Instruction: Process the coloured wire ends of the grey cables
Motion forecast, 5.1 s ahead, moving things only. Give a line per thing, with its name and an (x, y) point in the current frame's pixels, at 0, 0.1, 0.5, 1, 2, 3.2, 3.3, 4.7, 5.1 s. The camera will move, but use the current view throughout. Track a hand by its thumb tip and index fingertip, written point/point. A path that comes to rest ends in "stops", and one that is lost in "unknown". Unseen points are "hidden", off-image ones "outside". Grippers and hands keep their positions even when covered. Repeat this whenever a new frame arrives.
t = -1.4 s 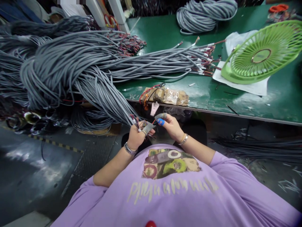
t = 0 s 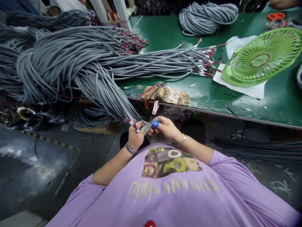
left hand: (151, 126)/(150, 129) (150, 125)/(150, 129) (148, 122)/(148, 126) (147, 122)/(148, 126) (147, 120)/(147, 124) (150, 120)/(150, 125) (150, 118)/(150, 123) stops
right hand: (152, 123)/(155, 124) (152, 122)/(154, 124) (151, 122)/(154, 123) (149, 120)/(152, 122) (160, 103)/(154, 112) (157, 103)/(153, 108) (157, 103)/(153, 108) (159, 100)/(152, 106) (157, 101)/(153, 105)

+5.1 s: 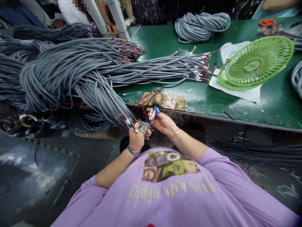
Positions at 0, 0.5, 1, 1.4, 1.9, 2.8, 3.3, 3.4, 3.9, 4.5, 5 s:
bunch of grey cable ends with coloured wires: (141, 129) (138, 130) (139, 131) (143, 134) (139, 132) (142, 128) (144, 133) (145, 134) (142, 132) (138, 132) (140, 134)
left hand: (148, 124)/(148, 128) (146, 125)/(146, 128) (145, 127)/(145, 131) (151, 131)/(150, 136) (147, 127)/(148, 133) (151, 124)/(150, 132) (152, 132)/(152, 138) (153, 133)/(152, 139) (151, 129)/(150, 135) (146, 129)/(146, 133) (150, 132)/(149, 137)
right hand: (154, 107)/(151, 111) (162, 106)/(153, 112) (158, 112)/(151, 122) (149, 127)/(151, 127) (157, 109)/(153, 118) (159, 104)/(149, 112) (149, 126)/(152, 126) (148, 128)/(151, 128) (153, 129)/(154, 127) (148, 127)/(150, 128) (148, 126)/(151, 128)

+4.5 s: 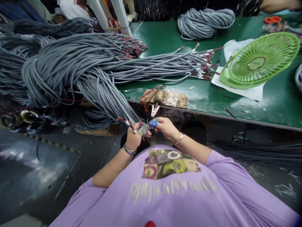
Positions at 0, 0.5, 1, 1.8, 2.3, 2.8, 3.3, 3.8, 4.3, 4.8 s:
right hand: (150, 123)/(152, 124) (149, 122)/(152, 124) (150, 123)/(151, 124) (159, 102)/(153, 114) (158, 102)/(152, 110) (160, 103)/(151, 112) (157, 105)/(152, 113) (160, 102)/(152, 110) (159, 105)/(154, 112) (157, 103)/(152, 109)

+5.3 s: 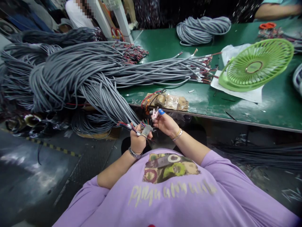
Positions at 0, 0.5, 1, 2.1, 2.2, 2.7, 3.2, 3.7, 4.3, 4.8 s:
bunch of grey cable ends with coloured wires: (143, 131) (145, 129) (140, 131) (138, 134) (140, 136) (149, 140) (148, 141) (117, 148) (125, 142) (139, 140)
left hand: (149, 126)/(149, 130) (151, 124)/(151, 129) (147, 127)/(148, 131) (149, 134)/(146, 129) (151, 135)/(147, 128) (154, 141)/(154, 130) (153, 143)/(152, 130) (120, 139)/(126, 132) (132, 136)/(135, 132) (152, 142)/(153, 143)
right hand: (159, 107)/(153, 114) (157, 105)/(154, 112) (164, 108)/(156, 116) (157, 134)/(155, 132) (155, 139)/(154, 136) (149, 148)/(149, 142) (151, 141)/(152, 137) (158, 135)/(159, 134) (150, 153)/(148, 151) (149, 150)/(143, 146)

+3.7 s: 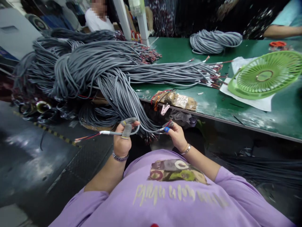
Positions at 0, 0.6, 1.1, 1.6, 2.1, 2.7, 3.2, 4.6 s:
bunch of grey cable ends with coloured wires: (126, 133) (133, 129) (147, 129) (150, 134) (137, 126) (150, 128) (153, 128) (148, 127)
left hand: (130, 124)/(135, 120) (141, 124)/(143, 122) (159, 133)/(159, 135) (156, 133)/(160, 130) (145, 126)/(145, 116) (158, 132)/(154, 128) (161, 132)/(157, 135) (154, 123)/(154, 129)
right hand: (164, 128)/(165, 128) (156, 142)/(155, 141) (156, 139)/(152, 133) (163, 124)/(159, 121) (163, 124)/(163, 126) (157, 124)/(160, 125) (157, 121)/(161, 124) (157, 121)/(159, 124)

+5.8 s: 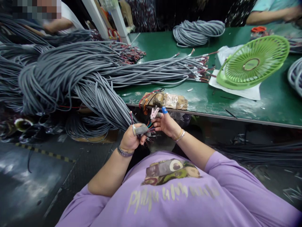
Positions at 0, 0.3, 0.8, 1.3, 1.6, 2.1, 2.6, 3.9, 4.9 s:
right hand: (161, 106)/(153, 117) (158, 104)/(152, 113) (156, 103)/(152, 111) (160, 105)/(151, 113) (157, 109)/(151, 114) (156, 110)/(152, 116) (154, 109)/(154, 115) (151, 124)/(150, 125) (160, 104)/(153, 113)

